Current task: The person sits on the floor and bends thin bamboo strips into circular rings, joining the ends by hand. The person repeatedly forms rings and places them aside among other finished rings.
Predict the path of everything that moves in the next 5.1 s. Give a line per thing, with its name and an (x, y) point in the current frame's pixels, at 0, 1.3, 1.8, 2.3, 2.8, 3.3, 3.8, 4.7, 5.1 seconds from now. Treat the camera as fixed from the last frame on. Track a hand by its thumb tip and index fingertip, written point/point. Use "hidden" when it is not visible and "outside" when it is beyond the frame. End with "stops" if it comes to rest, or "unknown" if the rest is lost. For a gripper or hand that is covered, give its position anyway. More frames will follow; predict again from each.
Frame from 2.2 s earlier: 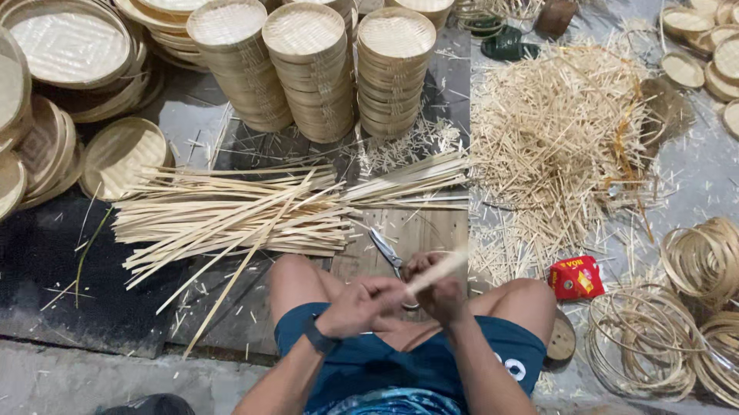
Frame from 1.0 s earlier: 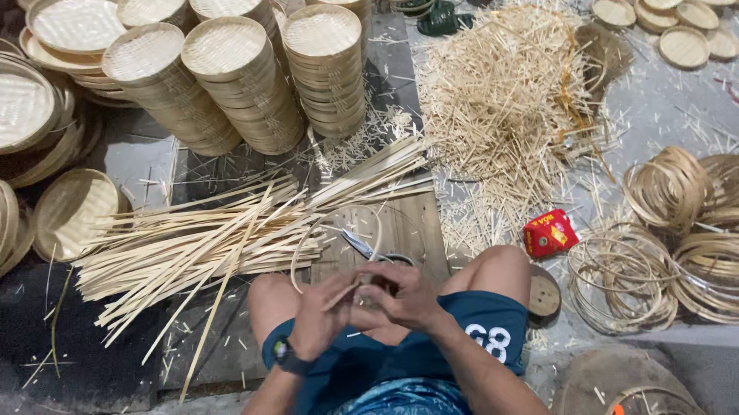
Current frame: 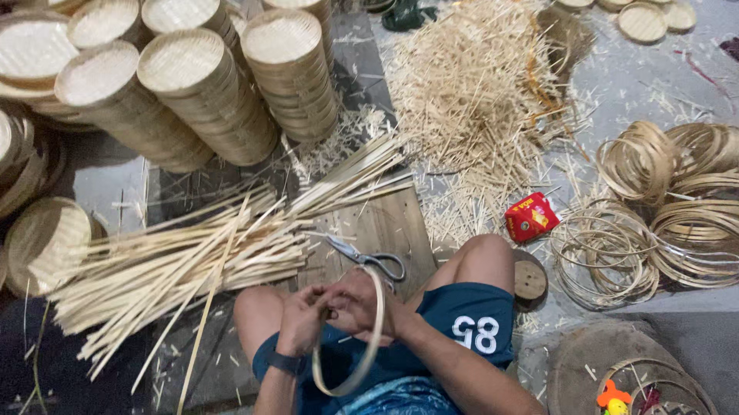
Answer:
bamboo strip ring: (349, 331) (333, 283) (339, 296) (289, 269) (338, 321) (359, 360) (347, 335) (315, 265) (319, 265)
left hand: (332, 295)/(335, 291) (299, 280)/(292, 275) (308, 305)/(308, 296) (310, 317)/(311, 307) (293, 300)/(303, 294) (306, 292)/(332, 323) (307, 288)/(323, 305) (259, 275)/(270, 294) (262, 277)/(274, 300)
right hand: (335, 307)/(331, 297) (380, 253)/(371, 264) (322, 337)/(334, 349) (334, 357)/(345, 363) (354, 275)/(345, 269) (332, 330)/(315, 321) (330, 292)/(337, 284) (374, 254)/(359, 272) (381, 252)/(358, 269)

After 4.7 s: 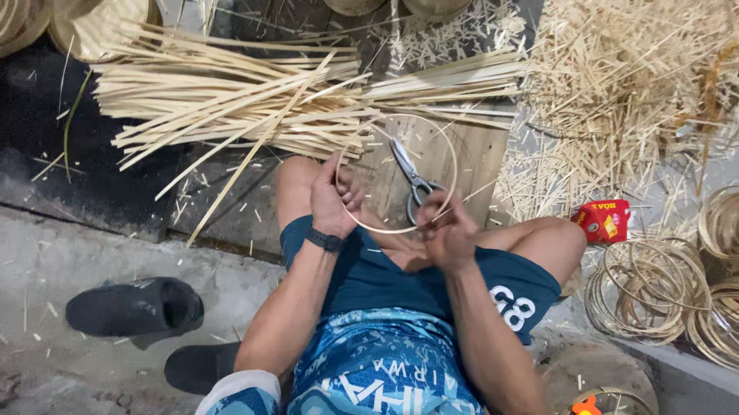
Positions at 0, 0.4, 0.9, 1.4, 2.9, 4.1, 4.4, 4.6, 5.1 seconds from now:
bamboo strip ring: (396, 173) (401, 176) (403, 225) (405, 226) hidden hidden hidden hidden hidden
flat bamboo strip: (263, 141) (263, 141) (263, 141) (263, 141) (426, 218) (384, 256) (383, 251) (398, 209) (424, 174)
thin bamboo binding strip: hidden hidden hidden hidden hidden (421, 243) (416, 240) (439, 210) (416, 207)
left hand: (334, 154)/(338, 179) (338, 158)/(342, 187) (374, 171)/(367, 194) (350, 170)/(355, 186) (257, 210)/(257, 202) (395, 230)/(391, 239) (397, 234)/(395, 247) (398, 201)/(403, 216) (396, 202)/(405, 199)
right hand: (461, 193)/(437, 203) (470, 195)/(439, 200) (442, 171)/(428, 192) (448, 182)/(441, 182) (575, 192)/(617, 182) (410, 238)/(414, 220) (415, 238)/(402, 227) (432, 218)/(446, 188) (433, 216)/(435, 216)

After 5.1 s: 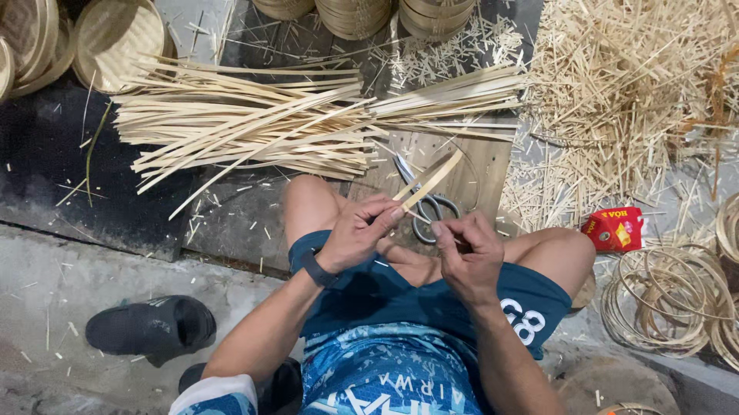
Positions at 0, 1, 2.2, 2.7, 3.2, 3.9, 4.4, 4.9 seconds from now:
flat bamboo strip: (425, 184) (419, 206) (496, 269) (451, 177) (473, 242) (379, 218) (376, 231) (379, 245)
thin bamboo binding strip: (420, 218) hidden hidden hidden hidden (435, 209) hidden hidden
left hand: (400, 213)/(409, 210) (409, 226)/(412, 225) (439, 270)/(438, 280) (417, 207)/(422, 189) (419, 207)/(424, 211) (408, 201)/(416, 198) (418, 209)/(424, 208) (414, 196)/(424, 210)
right hand: (437, 226)/(440, 226) (424, 244)/(421, 238) (431, 232)/(427, 236) (425, 219)/(423, 218) (425, 212)/(425, 207) (449, 208)/(432, 200) (440, 213)/(440, 214) (435, 217)/(436, 216)

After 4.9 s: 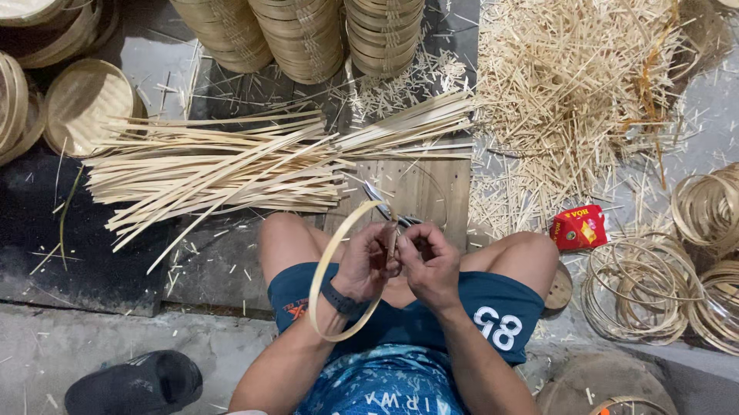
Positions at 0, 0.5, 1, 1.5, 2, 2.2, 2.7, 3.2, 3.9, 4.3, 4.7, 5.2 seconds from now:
flat bamboo strip: (351, 271) (355, 275) (375, 285) (423, 233) (466, 265) (469, 268) (436, 227) (438, 319) (412, 328) (409, 297) (409, 300) (403, 241)
left hand: (382, 223)/(393, 235) (389, 230)/(394, 241) (397, 241)/(408, 249) (396, 220)/(393, 213) (436, 277)/(443, 259) (432, 282)/(444, 265) (431, 291)/(442, 283) (416, 269)/(420, 274) (387, 233)/(393, 276) (392, 238)/(392, 260) (386, 235)/(373, 256) (353, 207)/(357, 229)
right hand: (402, 239)/(403, 238) (401, 250)/(402, 249) (408, 255)/(411, 258) (468, 242)/(461, 240) (453, 272)/(447, 286) (448, 280)/(452, 298) (460, 295)/(461, 317) (430, 277)/(434, 262) (398, 284)/(398, 268) (422, 250)/(428, 244) (436, 238)/(444, 265) (471, 238)/(438, 240)

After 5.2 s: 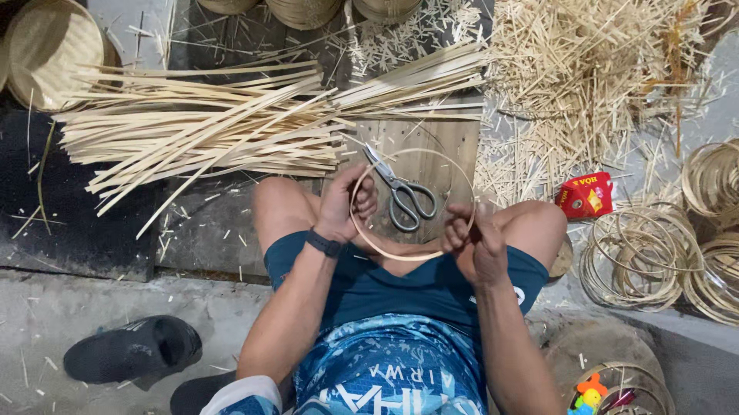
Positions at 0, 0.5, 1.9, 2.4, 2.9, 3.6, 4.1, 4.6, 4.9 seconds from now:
flat bamboo strip: (412, 204) (400, 180) (342, 224) hidden hidden hidden hidden hidden hidden
flat bamboo strip: (226, 153) (226, 153) (226, 153) (226, 153) (226, 153) (276, 218) (339, 264) (307, 276) (303, 273)
left hand: (359, 165)/(363, 189) (332, 160)/(338, 197) (287, 166)/(291, 178) (241, 164)/(248, 168) (160, 170)/(180, 167) (202, 224)/(197, 212) (166, 231)/(199, 223) (269, 240)/(270, 256) (276, 236)/(287, 240)
right hand: (486, 204)/(450, 205) (456, 225)/(434, 242) (403, 265)/(396, 254) (558, 154)/(543, 144) (451, 211)/(448, 212) (456, 169)/(446, 169) (492, 167)/(463, 160) (350, 216)/(351, 221) (334, 248)/(329, 234)

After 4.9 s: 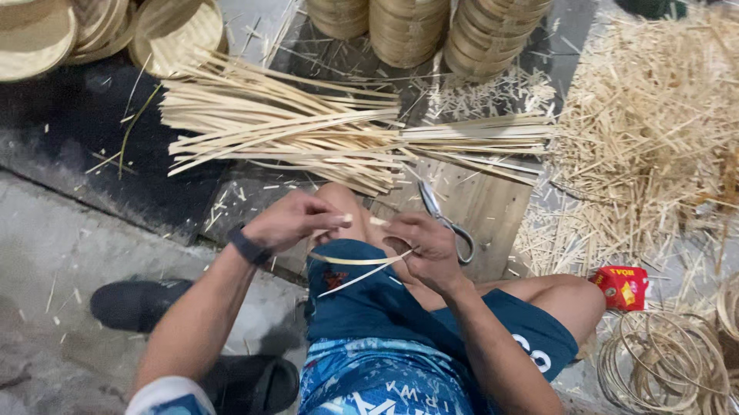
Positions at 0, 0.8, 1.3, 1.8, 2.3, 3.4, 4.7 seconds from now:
flat bamboo strip: (358, 254) (353, 256) (376, 211) (384, 178) (415, 213) (423, 216) (400, 211)
thin bamboo binding strip: (366, 273) (359, 259) (400, 213) (397, 219) hidden (415, 244) hidden
left hand: (339, 218)/(344, 225) (369, 244)/(364, 247) (363, 215)/(367, 224) (362, 209)/(371, 211) (385, 235)/(392, 243) (398, 232)/(402, 241) (412, 249)/(414, 243)
right hand: (388, 242)/(390, 226) (379, 248)/(378, 237) (405, 232)/(411, 213) (427, 234)/(431, 232) (406, 215)/(416, 217) (436, 257)/(431, 258) (415, 231)/(418, 226)

